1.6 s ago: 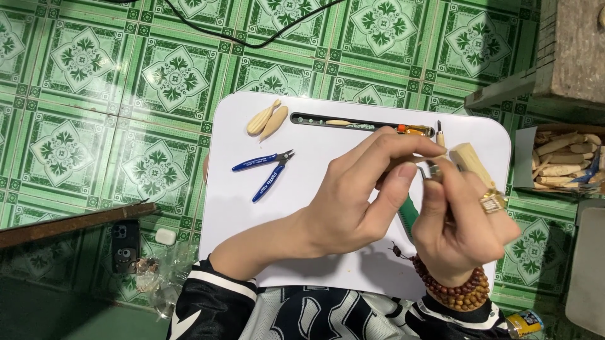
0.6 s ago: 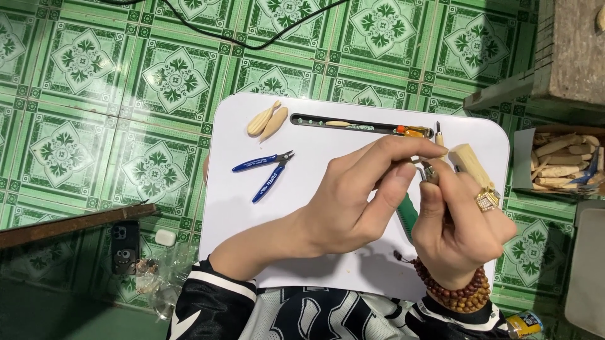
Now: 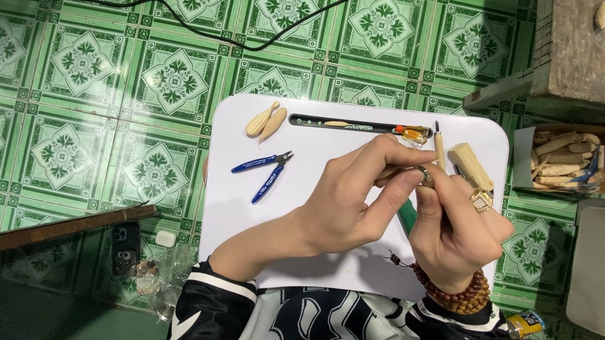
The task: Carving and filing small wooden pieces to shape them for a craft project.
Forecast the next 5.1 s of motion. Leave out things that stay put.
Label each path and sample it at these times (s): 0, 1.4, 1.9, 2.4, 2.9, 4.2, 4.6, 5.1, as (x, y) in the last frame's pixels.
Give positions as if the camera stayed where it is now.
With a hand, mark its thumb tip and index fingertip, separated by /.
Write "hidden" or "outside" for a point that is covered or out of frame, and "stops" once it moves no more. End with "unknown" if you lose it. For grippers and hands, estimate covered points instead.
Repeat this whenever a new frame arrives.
small wooden bud with thin stem: (397, 171) (388, 184) (386, 186) (376, 182) (387, 174) (418, 170) (412, 171) (404, 156)
slim craft knife with metal collar and black handle: (426, 178) (476, 185) (457, 174) (483, 176) (485, 192) (423, 184) (426, 182) (422, 176)
left hand: (412, 182)/(426, 162) (414, 191)/(425, 156) (406, 196)/(403, 175) (394, 193)/(396, 166) (401, 191)/(400, 161) (407, 182)/(447, 150) (412, 191)/(438, 153) (403, 167)/(426, 139)
right hand: (424, 178)/(424, 166) (448, 186)/(454, 164) (424, 191)/(422, 181) (443, 190)/(440, 169) (434, 186)/(441, 176) (417, 181)/(419, 178) (423, 178)/(428, 166) (424, 181)/(419, 157)

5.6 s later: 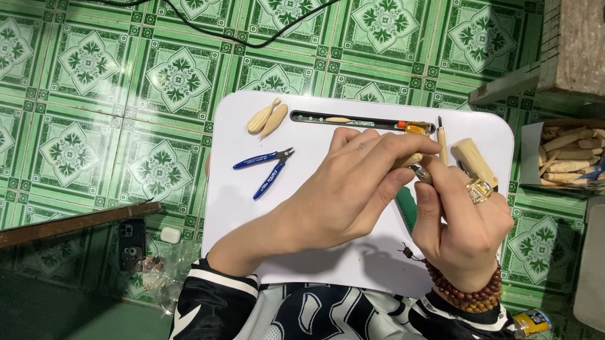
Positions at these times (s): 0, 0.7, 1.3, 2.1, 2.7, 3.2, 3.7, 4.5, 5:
small wooden bud with thin stem: (410, 160) (408, 169) (409, 165) (420, 170) (411, 170) (414, 171) stops
slim craft knife with metal collar and black handle: (423, 174) (424, 180) (425, 176) (435, 179) (425, 180) (427, 183) (427, 181) (432, 178) (428, 183)
left hand: (405, 174)/(431, 147) (412, 184)/(430, 156) (417, 182)/(431, 144) (423, 181)/(441, 146) (415, 184)/(430, 155) stops
right hand: (424, 175)/(424, 159) (425, 174)/(426, 161) (423, 175)/(429, 157) (434, 180)/(440, 161) (427, 177)/(427, 166) (423, 182)/(427, 164) (427, 181)/(430, 166) (431, 180)/(435, 162) (425, 185)/(427, 167)

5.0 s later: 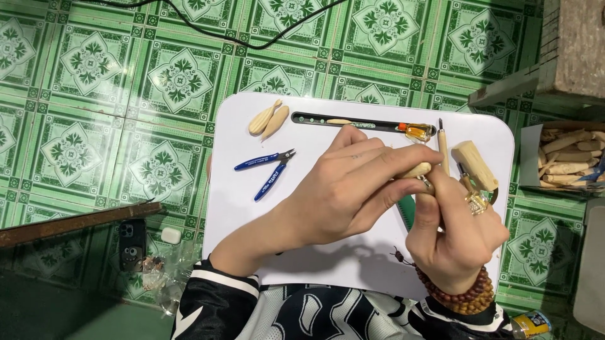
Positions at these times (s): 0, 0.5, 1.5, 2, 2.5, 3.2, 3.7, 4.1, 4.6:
slim craft knife with metal collar and black handle: (428, 184) (445, 176) (431, 183) stops
right hand: (426, 186)/(428, 168) (439, 173)/(442, 155) (430, 182)/(430, 168) (427, 175)/(429, 166) (428, 173)/(429, 155) (426, 175)/(429, 158) (427, 179)/(432, 161) (426, 181)/(430, 166) (431, 180)/(430, 161)

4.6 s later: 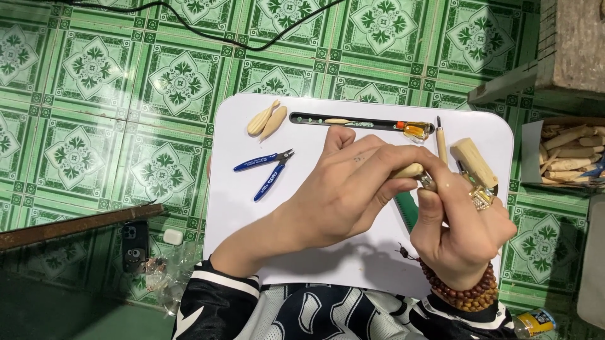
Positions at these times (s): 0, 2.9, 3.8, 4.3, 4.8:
small wooden bud with thin stem: (409, 171) (331, 178) stops
slim craft knife with metal collar and black handle: (427, 181) (400, 186) hidden hidden (529, 225)
ridged teardrop wooden piece: (260, 120) (260, 120) hidden hidden (305, 278)
left hand: (414, 183)/(429, 157) (266, 111)/(266, 102) (281, 142)/(280, 129) (193, 333)/(182, 300) (252, 271)/(249, 205)
right hand: (428, 178)/(427, 159) (398, 199)/(393, 185) unknown

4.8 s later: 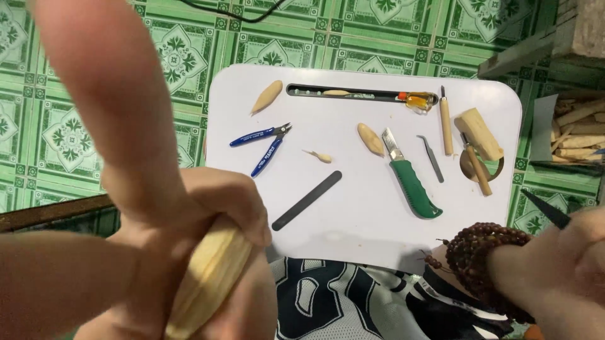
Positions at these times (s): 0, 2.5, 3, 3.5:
slim craft knife with metal collar and black handle: (548, 211) hidden hidden (532, 209)
ridged teardrop wooden piece: (208, 279) (207, 280) (134, 304) hidden
left hand: (194, 262)/(188, 187) (229, 244)/(229, 242) (178, 194)/(190, 231) (312, 170)/(301, 166)

